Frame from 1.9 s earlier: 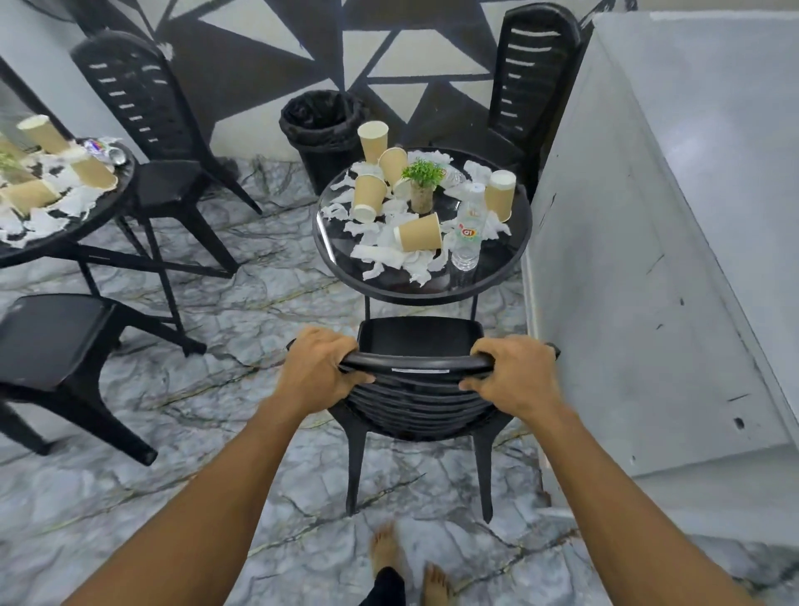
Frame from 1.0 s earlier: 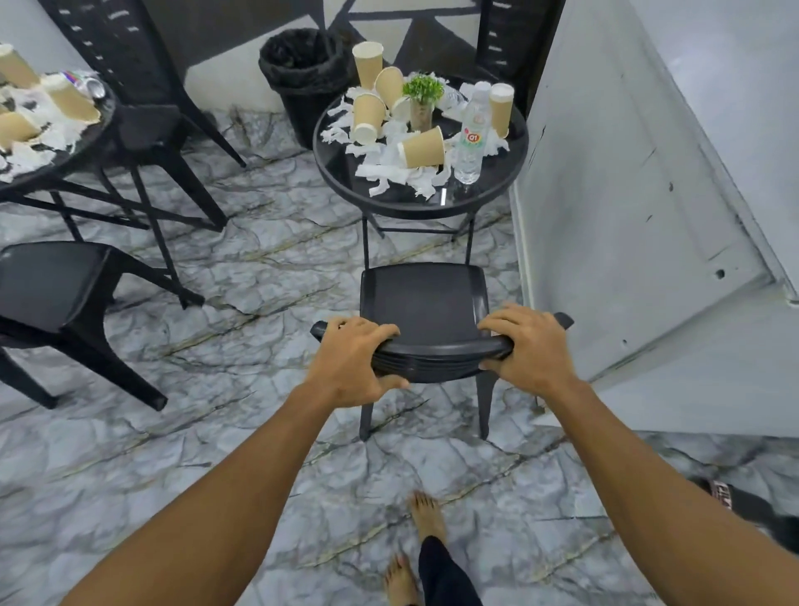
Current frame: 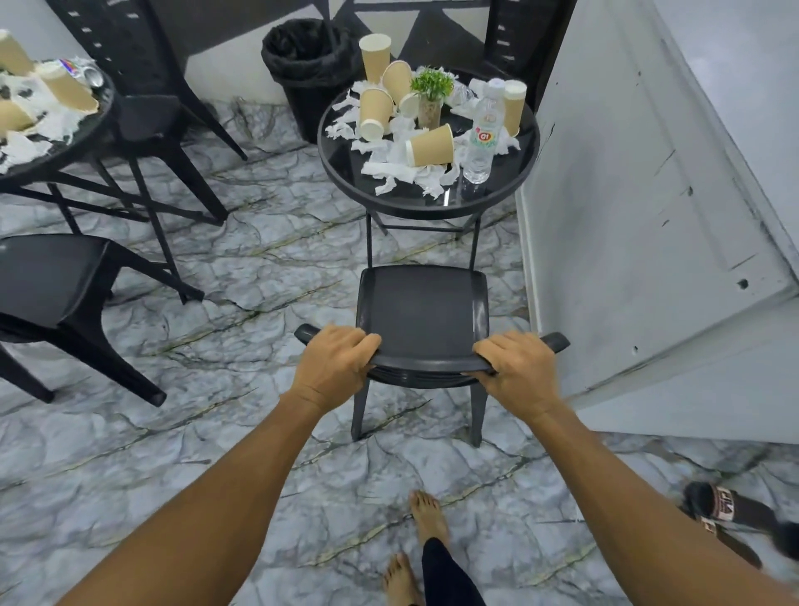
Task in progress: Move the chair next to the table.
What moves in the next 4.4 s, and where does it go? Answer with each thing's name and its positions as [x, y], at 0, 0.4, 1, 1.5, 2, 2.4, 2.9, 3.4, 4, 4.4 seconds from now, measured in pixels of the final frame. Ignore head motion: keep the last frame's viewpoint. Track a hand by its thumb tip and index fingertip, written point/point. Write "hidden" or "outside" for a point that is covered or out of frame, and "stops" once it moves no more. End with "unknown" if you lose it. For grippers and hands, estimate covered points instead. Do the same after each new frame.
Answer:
black plastic chair: [422, 347] [422, 340] [423, 340] [429, 155] stops
left hand: [369, 350]/[368, 347] [408, 358]/[386, 366] [390, 357]/[374, 351] [187, 343]/[179, 313] [110, 263]/[111, 239] [131, 168]/[133, 154] [170, 89]/[176, 85] [240, 29]/[247, 27] outside outside
right hand: [466, 350]/[486, 355] [452, 367]/[472, 361] [445, 365]/[464, 365] [233, 318]/[255, 304] [168, 251]/[191, 241] [177, 162]/[195, 164] [196, 81]/[213, 84] [253, 22]/[267, 28] outside outside

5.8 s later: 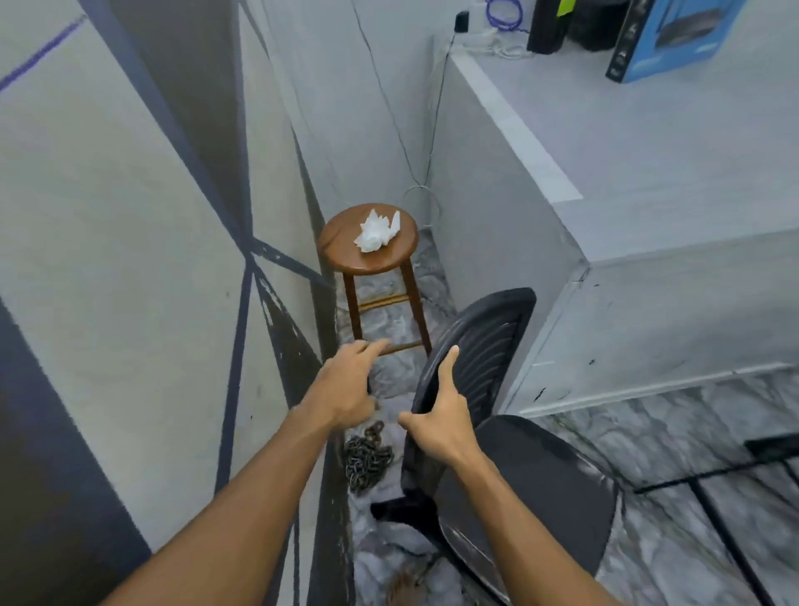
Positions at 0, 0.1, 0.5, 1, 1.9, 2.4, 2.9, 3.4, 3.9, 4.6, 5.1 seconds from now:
black plastic chair: [499, 450] [499, 450] [606, 546] [671, 596] [691, 564] [712, 546] [795, 600] outside outside outside outside
left hand: [377, 405]/[388, 336] [443, 397]/[463, 312] [665, 481]/[621, 441] [773, 596]/[766, 537] outside outside outside outside outside/[726, 577] [703, 561]/[743, 580] outside/[789, 604]
right hand: [395, 413]/[461, 342] [449, 418]/[506, 338] [682, 561]/[670, 495] outside outside outside outside outside outside outside outside

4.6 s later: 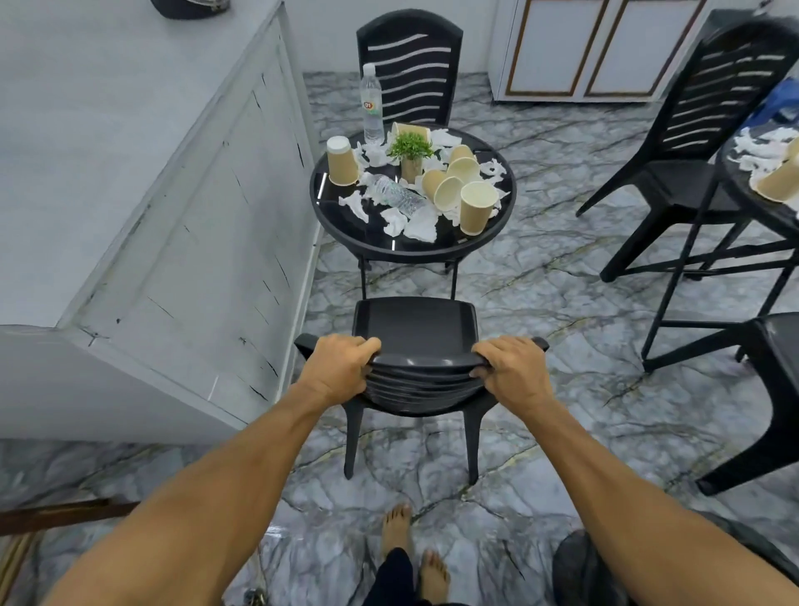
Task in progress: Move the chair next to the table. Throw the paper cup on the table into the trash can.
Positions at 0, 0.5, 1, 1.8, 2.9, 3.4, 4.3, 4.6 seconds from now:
brown paper cup: [463, 164] [463, 164] [463, 164] [463, 164] [463, 164] [463, 164] [460, 166] [463, 137]
left hand: [353, 373]/[362, 360] [394, 381]/[383, 339] [399, 349]/[378, 356] [444, 311]/[435, 292] [562, 204]/[544, 186] [514, 193]/[469, 168] [503, 162]/[472, 169] [517, 162]/[495, 163]
right hand: [482, 377]/[484, 361] [454, 372]/[474, 364] [446, 357]/[465, 363] [491, 317]/[497, 307] [596, 212]/[586, 204] [528, 173]/[516, 164] [475, 165]/[447, 159] [479, 142]/[458, 130]

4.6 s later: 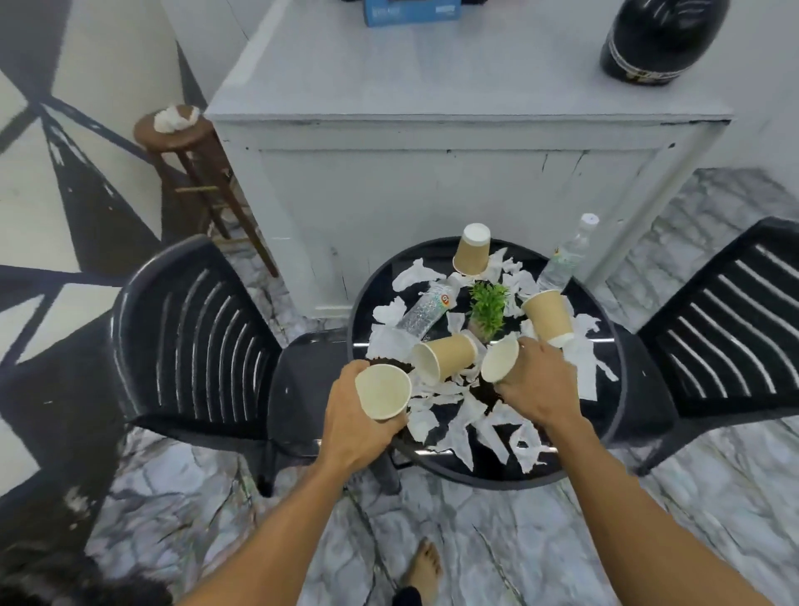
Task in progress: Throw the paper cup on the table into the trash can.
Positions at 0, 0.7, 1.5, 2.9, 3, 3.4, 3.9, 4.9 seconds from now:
brown paper cup: [382, 392] outside outside hidden hidden hidden hidden hidden
brown paper cup: [506, 360] outside outside hidden hidden hidden hidden hidden
left hand: [409, 416]/[374, 368] outside outside outside/[82, 561] [167, 567]/[163, 516] [421, 504]/[412, 453] [454, 412]/[455, 371] [469, 363]/[458, 331]
right hand: [496, 383]/[515, 351] outside/[47, 558] outside [155, 570]/[177, 527] [235, 550]/[257, 509] [484, 503]/[492, 467] [505, 423]/[511, 394] [542, 326]/[562, 300]

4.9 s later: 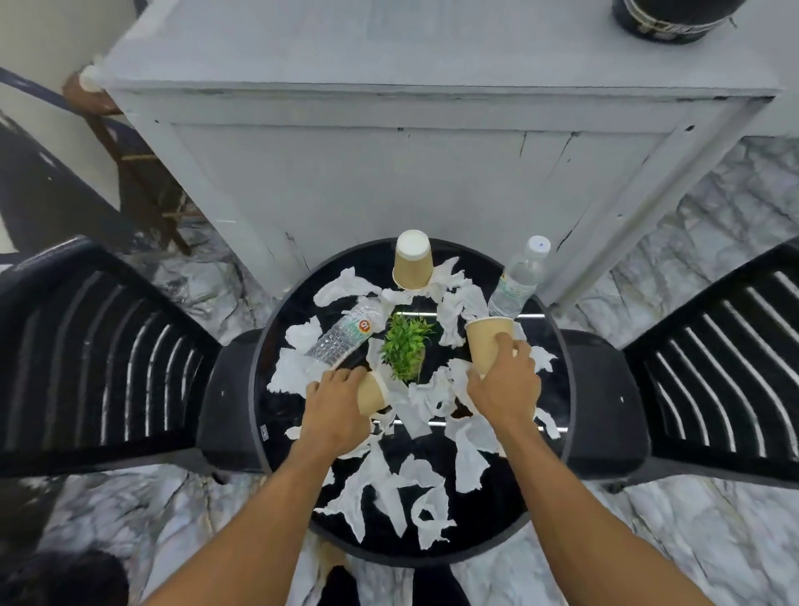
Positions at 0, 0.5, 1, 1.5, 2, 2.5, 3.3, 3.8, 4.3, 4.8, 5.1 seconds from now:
brown paper cup: [368, 394] [336, 407] [90, 545] outside outside outside hidden hidden hidden hidden hidden
brown paper cup: [489, 344] [485, 348] [194, 470] outside outside outside hidden hidden hidden hidden hidden
clear plastic water bottle: [346, 335] [346, 335] [346, 335] [346, 335] [346, 335] [346, 335] [346, 335] [346, 335] [346, 335] [353, 327] [364, 323]
left hand: [370, 416]/[366, 372] [348, 434]/[316, 383] outside/[15, 560] outside outside outside outside outside/[57, 554] [223, 476]/[244, 424] [300, 361]/[310, 324] [340, 327]/[340, 302]
right hand: [470, 372]/[500, 340] [468, 378]/[511, 342] [165, 535]/[204, 459] outside outside outside outside outside [270, 514]/[301, 467] [338, 356]/[358, 330] [372, 287]/[394, 257]

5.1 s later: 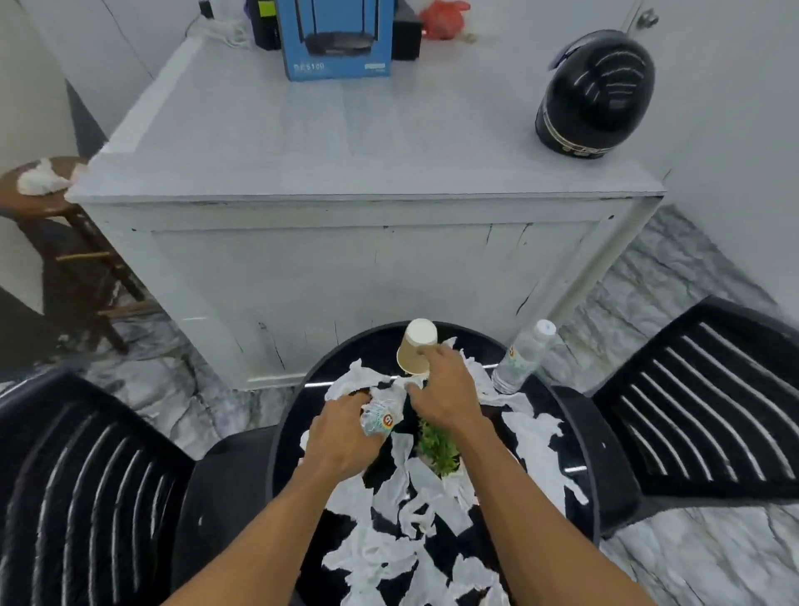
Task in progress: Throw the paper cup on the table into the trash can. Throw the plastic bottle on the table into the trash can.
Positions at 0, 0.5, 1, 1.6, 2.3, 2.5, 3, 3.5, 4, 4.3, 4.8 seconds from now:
brown paper cup: [416, 346] [412, 347] [397, 314] outside outside outside outside outside hidden hidden hidden
clear plastic water bottle: [378, 415] [378, 419] [344, 379] outside outside outside outside hidden hidden hidden hidden
left hand: [382, 431]/[373, 403] [392, 428]/[370, 396] [369, 398]/[342, 377] outside unknown
right hand: [408, 384]/[421, 351] [413, 347]/[411, 317] [396, 328]/[418, 295] outside outside outside outside outside outside outside outside

